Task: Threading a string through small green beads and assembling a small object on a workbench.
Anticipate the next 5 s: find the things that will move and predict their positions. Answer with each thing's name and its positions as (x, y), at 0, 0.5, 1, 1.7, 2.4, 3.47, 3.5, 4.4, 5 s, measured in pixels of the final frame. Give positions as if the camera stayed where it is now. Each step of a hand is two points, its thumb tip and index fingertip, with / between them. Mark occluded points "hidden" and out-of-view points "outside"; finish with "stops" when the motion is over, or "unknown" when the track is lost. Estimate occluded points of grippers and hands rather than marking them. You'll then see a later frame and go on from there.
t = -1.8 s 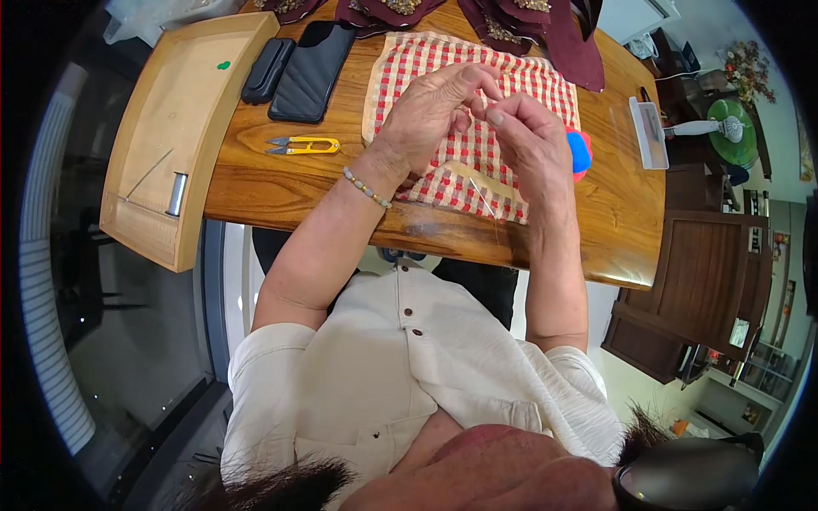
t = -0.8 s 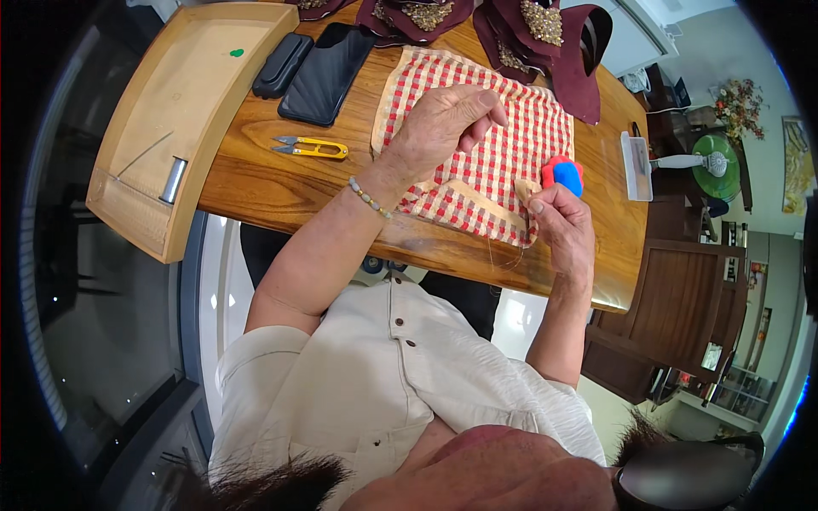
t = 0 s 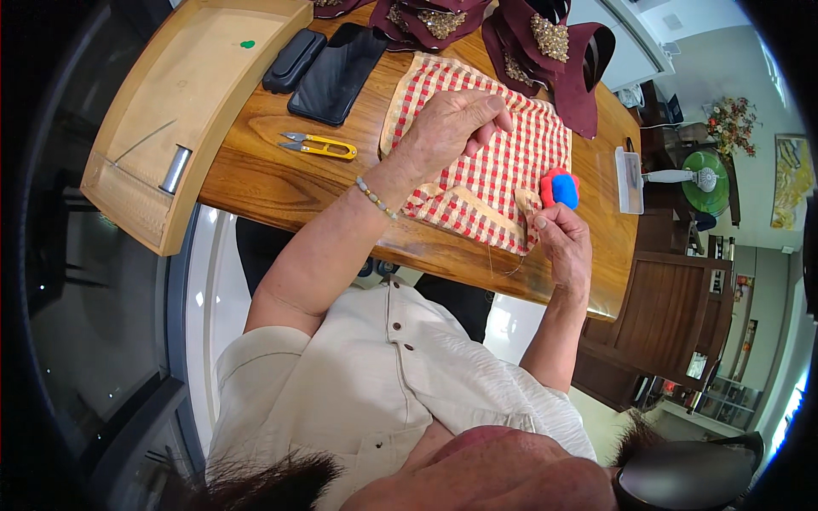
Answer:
thin beige thread: (525, 211) (504, 128) (478, 93) (473, 90) (476, 86) (475, 91) (476, 91) (468, 92) (467, 90)
left hand: (502, 100)/(506, 129) (490, 94)/(496, 120) (473, 78)/(490, 85) (474, 78)/(485, 80) (451, 62)/(466, 65) (469, 82)/(483, 78) (469, 82)/(483, 78) (455, 78)/(464, 78) (454, 77)/(463, 71)
right hand: (538, 216)/(536, 222) (614, 183)/(614, 167) (481, 91)/(484, 71) (474, 99)/(489, 87) (490, 91)/(485, 95) (479, 98)/(479, 104) stops

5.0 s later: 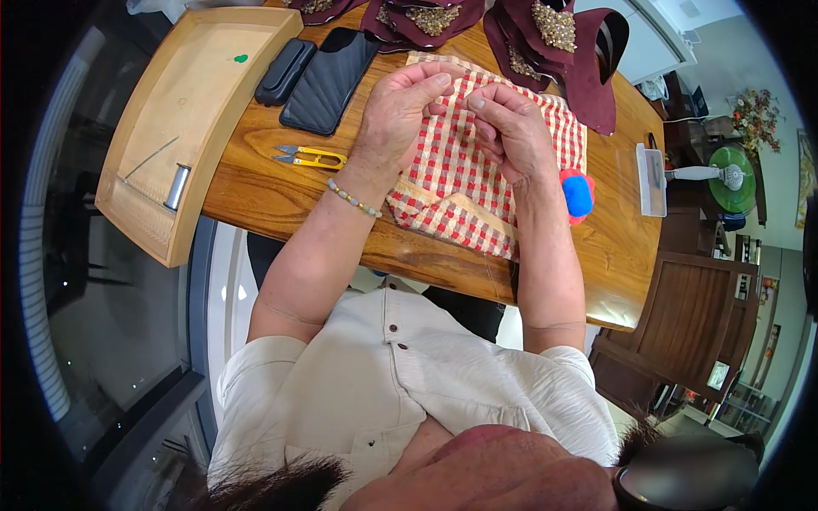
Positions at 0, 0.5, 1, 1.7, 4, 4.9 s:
thin beige thread: (461, 89) (474, 93) (468, 93) (450, 97) (307, 117) (305, 100)
left hand: (444, 77)/(456, 69) (463, 93)/(473, 83) (462, 89)/(470, 86) (420, 41)/(428, 48) unknown
right hand: (473, 96)/(473, 105) (480, 92)/(477, 99) (472, 95)/(469, 102) (466, 105)/(460, 109) (525, 108)/(522, 124) (522, 148)/(519, 155)

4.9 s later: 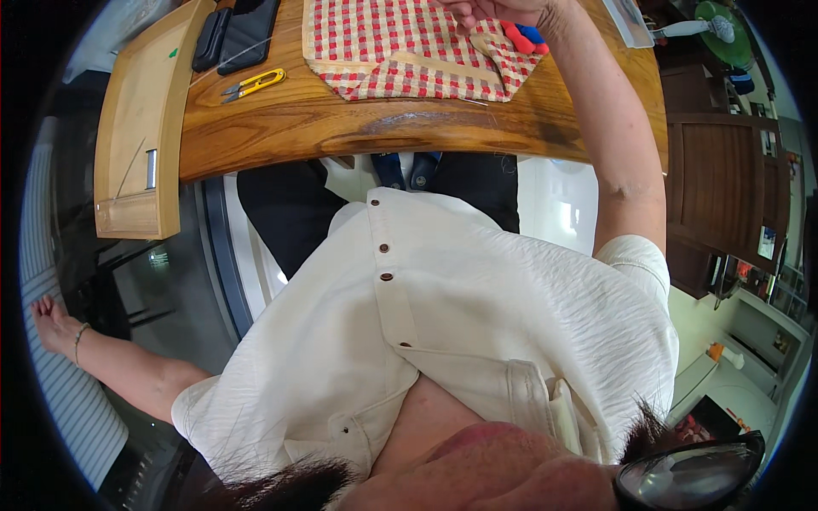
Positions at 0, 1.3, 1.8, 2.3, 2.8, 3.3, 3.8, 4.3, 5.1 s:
thin beige thread: (243, 54) (392, 88) (399, 92) (402, 83) (431, 74) (411, 84) (426, 98) (398, 121) outside
thin sewing needle: (474, 112) (474, 112) (474, 112) (474, 112) (474, 112) (474, 112) (474, 112) (487, 115) (588, 44)
right hand: outside (397, 75)/(404, 85) (397, 81)/(410, 89) (396, 81)/(396, 84) (509, 66)/(499, 55) (511, 148)/(503, 121) (504, 178)/(501, 158) (539, 177)/(527, 182) (601, 55)/(589, 42)

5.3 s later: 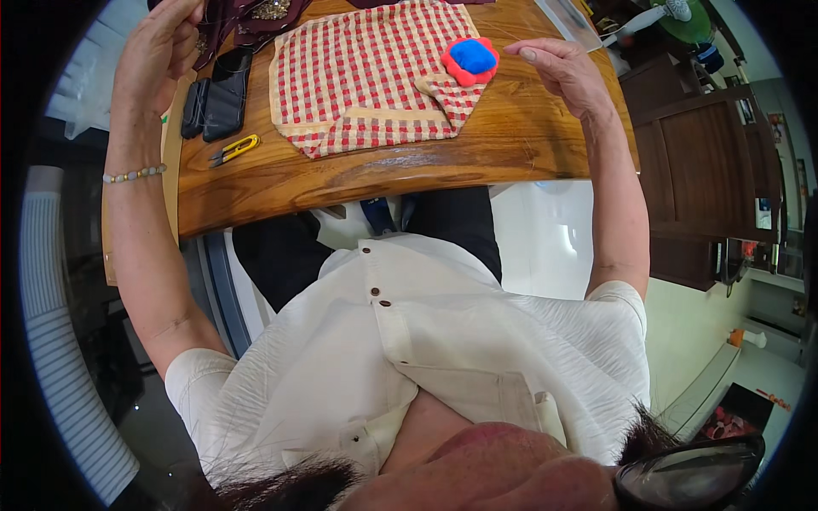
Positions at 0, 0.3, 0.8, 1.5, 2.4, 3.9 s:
thin beige thread: (364, 26) (355, 17) (342, 24) (329, 17) (321, 22) (454, 66)
thin sewing needle: (504, 50) (485, 35) (468, 46) (476, 43) hidden hidden
left hand: outside/(194, 13) outside/(192, 15) (199, 3)/(198, 25) (204, 13)/(201, 36) (212, 20)/(207, 45) (224, 51)/(212, 66)
right hand: (520, 54)/(508, 54) (499, 32)/(488, 36) (480, 43)/(472, 45) (485, 42)/(479, 40) (483, 43)/(495, 42) (640, 129)/(641, 134)

